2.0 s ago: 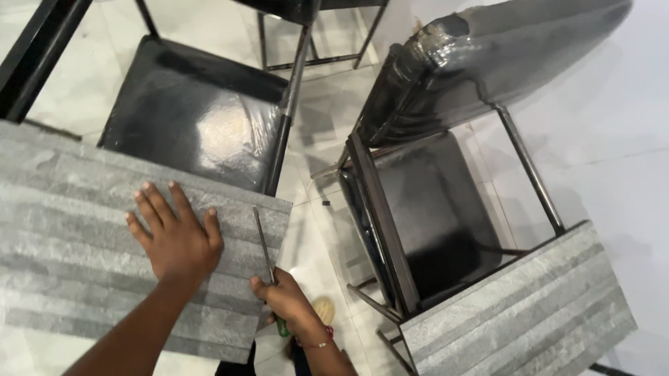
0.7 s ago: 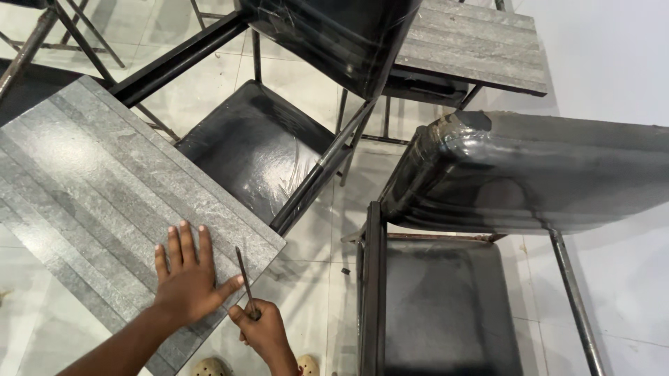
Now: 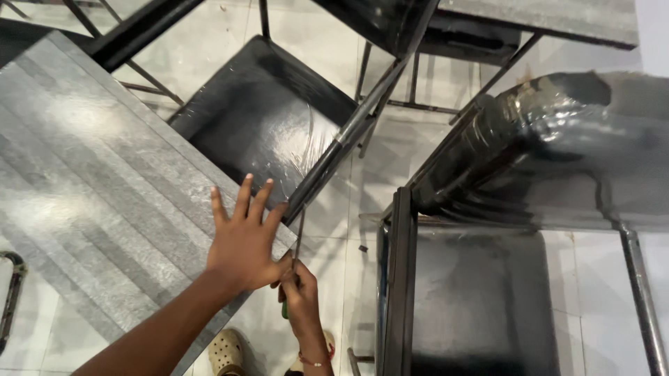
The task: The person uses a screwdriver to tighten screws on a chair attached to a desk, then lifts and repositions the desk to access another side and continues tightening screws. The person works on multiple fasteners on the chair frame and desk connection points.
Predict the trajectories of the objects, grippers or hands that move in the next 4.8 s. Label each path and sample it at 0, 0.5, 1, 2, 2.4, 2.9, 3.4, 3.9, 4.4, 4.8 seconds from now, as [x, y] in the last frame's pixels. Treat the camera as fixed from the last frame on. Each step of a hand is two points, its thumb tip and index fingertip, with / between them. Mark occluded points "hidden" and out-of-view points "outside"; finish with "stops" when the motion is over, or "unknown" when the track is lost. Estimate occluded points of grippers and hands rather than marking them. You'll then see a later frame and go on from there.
green-handled screwdriver: [295, 263] [298, 261] [278, 242] [303, 177] [309, 176] [323, 186] [325, 187] [307, 179] [317, 171] [315, 182]
left hand: [290, 256]/[281, 199] [306, 232]/[297, 183] [293, 190]/[286, 156] [314, 135]/[317, 123] [319, 145]/[325, 132] [301, 177]/[297, 178] [310, 180]/[308, 181] [323, 157]/[327, 154] [298, 118]/[294, 111] [305, 151]/[317, 121]
right hand: [284, 267]/[275, 273] [284, 248]/[276, 257] [273, 253]/[268, 234] [310, 184]/[303, 181] [313, 181]/[310, 180] [317, 185]/[318, 181] [322, 190]/[329, 184] [332, 201]/[326, 207] [335, 198]/[334, 192] [319, 207]/[331, 201]

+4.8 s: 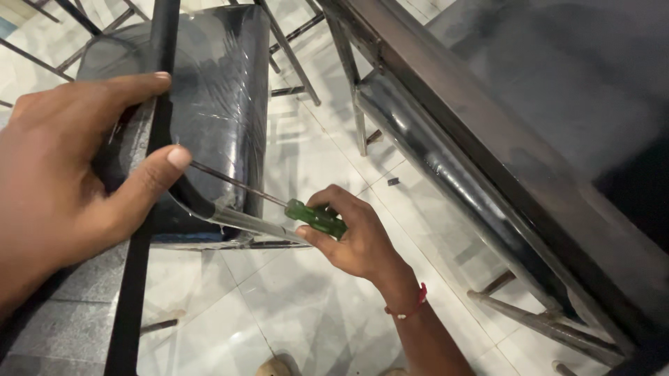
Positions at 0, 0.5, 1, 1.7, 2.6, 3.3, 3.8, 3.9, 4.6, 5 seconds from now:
green-handled screwdriver: [263, 195] [264, 196] [259, 186] [274, 211] [260, 199] [259, 202] [255, 212] [253, 215] [260, 235] [259, 233]
left hand: [180, 155]/[153, 84] [162, 165]/[159, 97] [160, 165]/[159, 95] [166, 173]/[165, 105] [173, 175]/[172, 110] [170, 182]/[173, 123] [168, 193]/[165, 136] [171, 194]/[167, 141] [182, 217]/[180, 170] [183, 227]/[181, 180]
right hand: [298, 226]/[308, 204] [299, 225]/[301, 212] [302, 209]/[303, 192] [304, 211]/[310, 208] [280, 212]/[288, 205] [296, 222]/[293, 202] [290, 231]/[287, 212] [285, 236]/[286, 216] [289, 246]/[291, 239] [290, 249]/[290, 234]

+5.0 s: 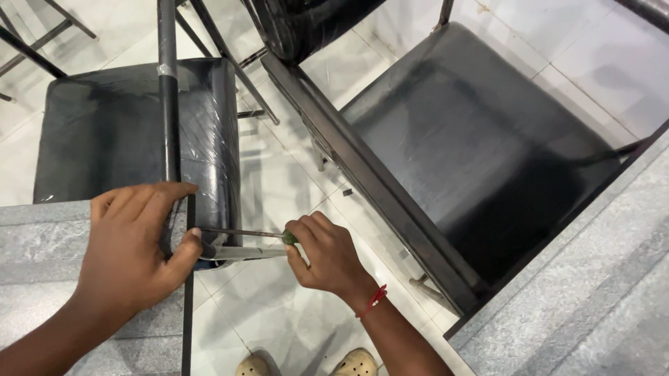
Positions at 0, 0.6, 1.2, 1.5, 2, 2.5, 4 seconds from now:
green-handled screwdriver: [261, 234] [300, 270] [285, 344] [297, 346] hidden hidden outside
grey striped hinged desk top: [57, 284] [57, 284] [57, 284] outside outside hidden outside
left hand: [194, 234]/[189, 190] [197, 253]/[193, 206] [236, 316]/[228, 282] [229, 354]/[228, 317] unknown
right hand: [292, 248]/[291, 234] [279, 287]/[282, 283] [251, 357]/[257, 345] [267, 353]/[266, 350] unknown

